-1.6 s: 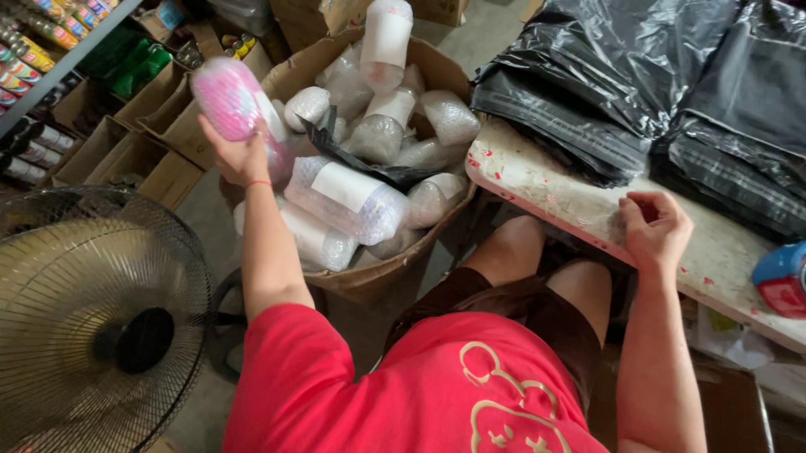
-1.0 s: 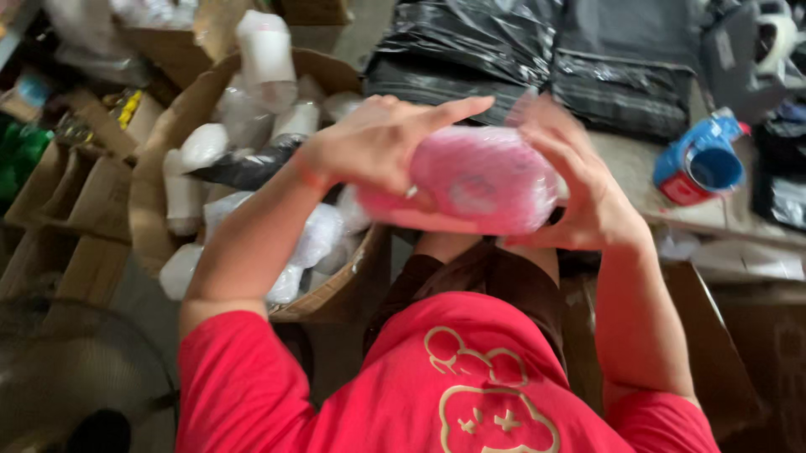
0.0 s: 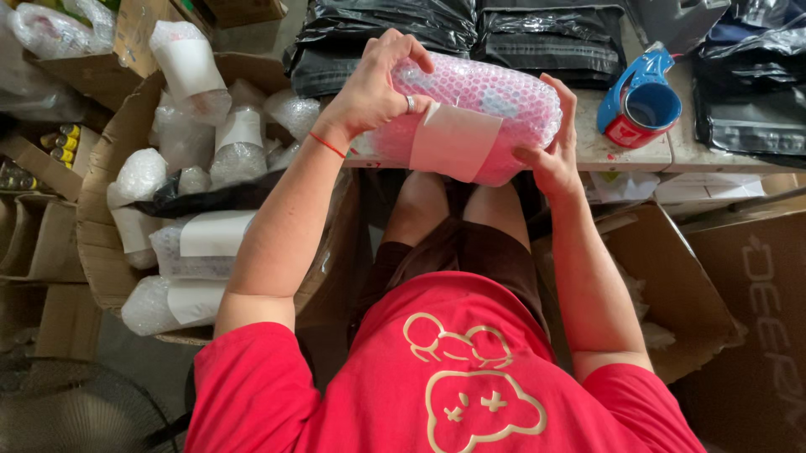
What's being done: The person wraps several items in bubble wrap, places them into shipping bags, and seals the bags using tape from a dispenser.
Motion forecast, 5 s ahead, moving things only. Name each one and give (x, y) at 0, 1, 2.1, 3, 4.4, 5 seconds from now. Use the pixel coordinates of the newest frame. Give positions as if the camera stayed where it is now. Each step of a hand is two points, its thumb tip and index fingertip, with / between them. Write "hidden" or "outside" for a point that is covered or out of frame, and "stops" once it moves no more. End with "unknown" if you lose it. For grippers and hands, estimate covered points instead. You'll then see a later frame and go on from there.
pink bubble-wrapped package: (460, 122) (463, 114) (507, 69) (495, 78) (513, 55) (510, 55)
white shipping label: (453, 141) (485, 198) (352, 188) (301, 171) (335, 187) (335, 187)
left hand: (429, 110)/(426, 73) (475, 187)/(445, 156) (345, 164)/(345, 132) (344, 173)/(335, 138) (370, 78)/(362, 75) (336, 39)/(328, 41)
right hand: (517, 152)/(545, 77) (507, 147)/(547, 87) (575, 77)/(564, 60) (569, 86)/(553, 65) (592, 90)/(568, 63) (591, 92)/(572, 66)

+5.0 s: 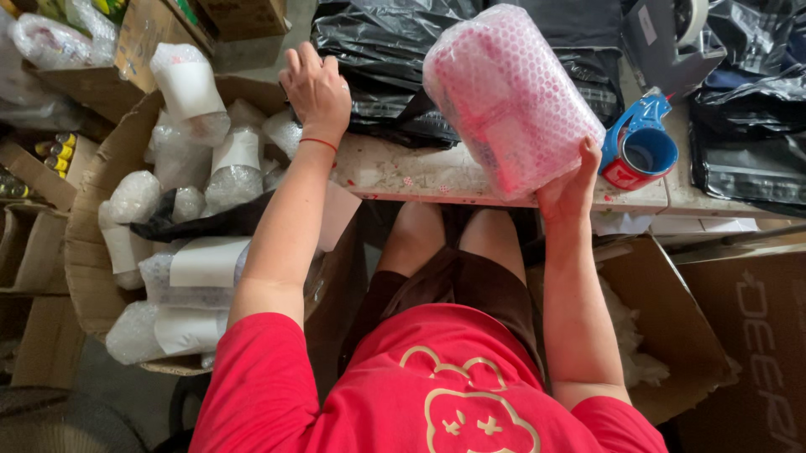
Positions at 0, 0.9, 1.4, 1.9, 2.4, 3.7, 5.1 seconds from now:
pink bubble-wrapped package: (510, 101) (512, 104) (518, 108) (456, 197) (461, 152) (536, 201) hidden
black plastic mailer bag: (384, 65) (387, 83) (391, 103) (406, 87) (384, 95) (552, 147) (580, 138)
left hand: (341, 73)/(333, 75) (341, 109)/(343, 109) (333, 107)/(329, 84) (371, 134)/(350, 71) (361, 174)/(363, 103) (461, 226)/(489, 195) (455, 214)/(450, 146)
right hand: (587, 142)/(569, 113) (588, 145)/(568, 115) (598, 143)/(575, 115) (543, 167)/(499, 157) (556, 166)/(518, 154) (591, 212)/(575, 199) (594, 187)/(587, 151)

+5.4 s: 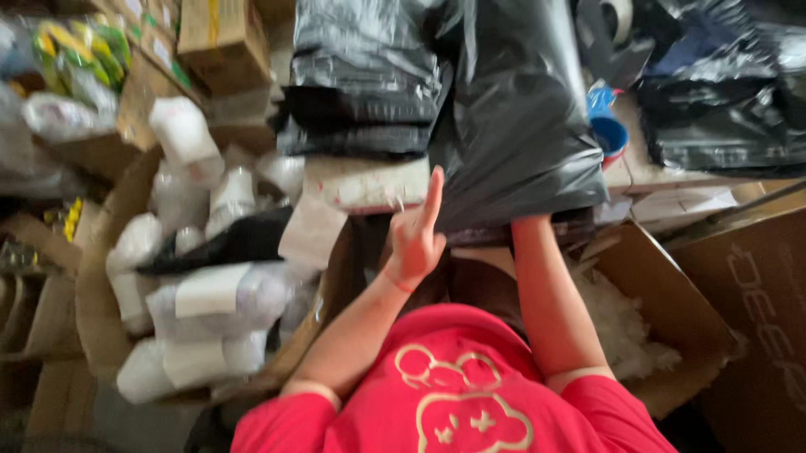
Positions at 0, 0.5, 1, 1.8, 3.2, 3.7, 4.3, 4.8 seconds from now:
black plastic mailer bag: (519, 120) (499, 115) (503, 124) (511, 104) (487, 126) (479, 133) (484, 123) (485, 128)
blue tape dispenser with red tape: (607, 130) (607, 130) (607, 130) (607, 130) (607, 130) (607, 130) (607, 130) (594, 140)
left hand: (432, 222)/(435, 163) (428, 210)/(444, 162) (434, 232)/(413, 194) (473, 179)/(499, 159) (423, 158)/(421, 174) (427, 152)/(426, 160) (455, 100)/(428, 108) (443, 116)/(460, 112)
right hand: (548, 133)/(536, 108) (541, 144)/(557, 128) (448, 232)/(434, 215) (681, 185)/(678, 189) (568, 150)/(559, 161) (536, 143)/(544, 153) (493, 191)/(492, 189) (584, 152)/(593, 120)

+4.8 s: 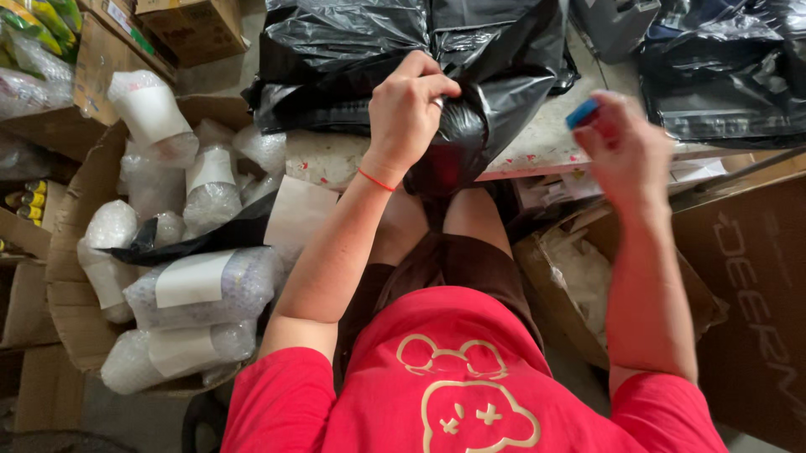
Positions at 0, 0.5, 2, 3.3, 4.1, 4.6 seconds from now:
black plastic mailer bag: (481, 107) (478, 118) (450, 119) (451, 124) (445, 72) (450, 70)
blue tape dispenser with red tape: (594, 118) (534, 46) (535, 193) (487, 78) (472, 140) (567, 120)
left hand: (435, 94)/(454, 90) (491, 155)/(467, 103) (448, 115)/(431, 75) (448, 99)/(416, 75) (394, 30)/(384, 19) (467, 90)/(399, 22)
right hand: (584, 131)/(595, 97) outside (539, 224)/(572, 190) (488, 63)/(507, 38) (469, 161)/(472, 134) (564, 139)/(579, 105)

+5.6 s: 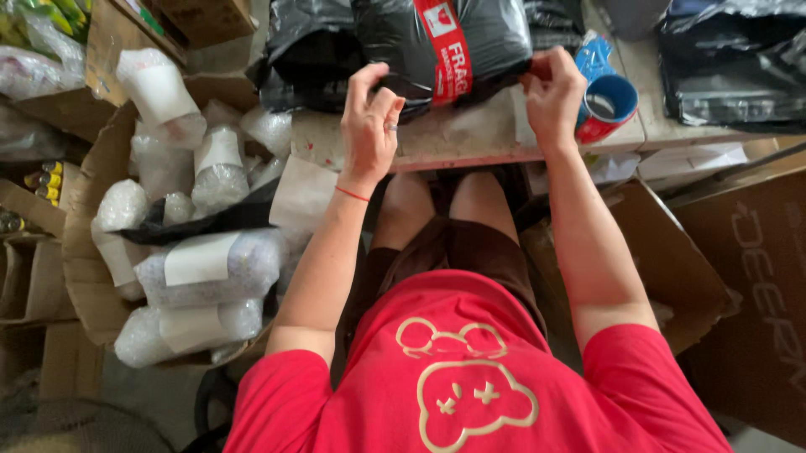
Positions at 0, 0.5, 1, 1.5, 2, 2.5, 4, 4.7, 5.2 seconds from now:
white shipping label: (302, 194) (317, 200) (428, 219) (420, 145) (485, 165) (509, 173) (485, 173) (443, 32) (425, 32)
white label backing paper: hidden hidden hidden hidden hidden hidden hidden outside (746, 112)
left hand: (399, 97)/(392, 95) (310, 165)/(268, 138) (400, 187)/(399, 137) (422, 175)/(380, 121) (465, 208)/(462, 195) (462, 209)/(463, 196) (439, 169)/(441, 172) (400, 82)/(410, 65) (506, 105)/(489, 17)
right hand: (524, 78)/(534, 56) (527, 109)/(531, 105) (448, 185)/(447, 174) (462, 190)/(466, 179) (478, 198)/(486, 188) (486, 200)/(490, 189) (476, 195)/(481, 189) (568, 4)/(551, 6) (739, 153)/(732, 158)

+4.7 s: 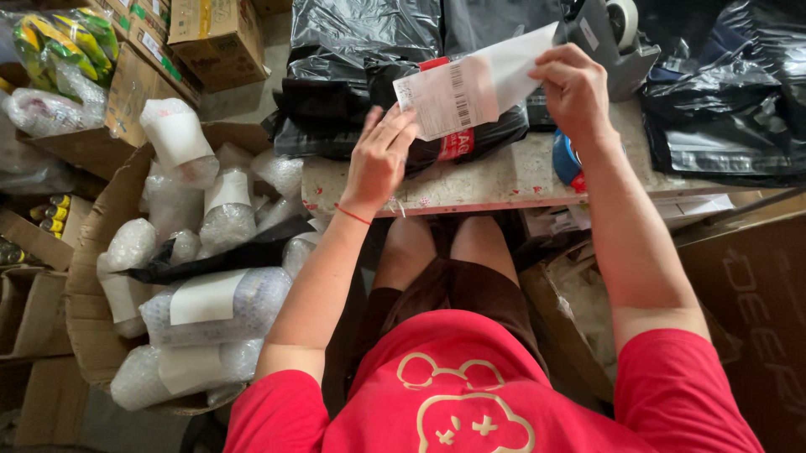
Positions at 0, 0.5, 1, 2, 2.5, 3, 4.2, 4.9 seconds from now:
white shipping label: (446, 98) (428, 96) (451, 119) (439, 166) (403, 302) hidden hidden hidden
black plastic mailer bag: (453, 120) (442, 110) (457, 124) (454, 151) (362, 260) hidden hidden hidden
bluish-white bubble-wrapped package: (217, 306) (217, 306) (217, 306) (217, 306) (217, 306) (208, 330) (408, 173) (434, 203)
white label backing paper: (523, 60) (721, 169) (597, 342) hidden hidden hidden hidden hidden
left hand: (406, 137)/(415, 122) (502, 157)/(485, 81) (450, 79)/(422, 76) (439, 146)/(399, 105) (291, 218)/(302, 216) (255, 334)/(229, 282) (387, 234)/(368, 208) (407, 223)/(374, 185)
right hand: (555, 73)/(541, 74) (719, 206)/(713, 210) (602, 324)/(602, 324) (526, 239)/(532, 230) (422, 309)/(411, 217) (604, 120)/(638, 97) (439, 230)/(484, 158) (459, 241)/(489, 163)

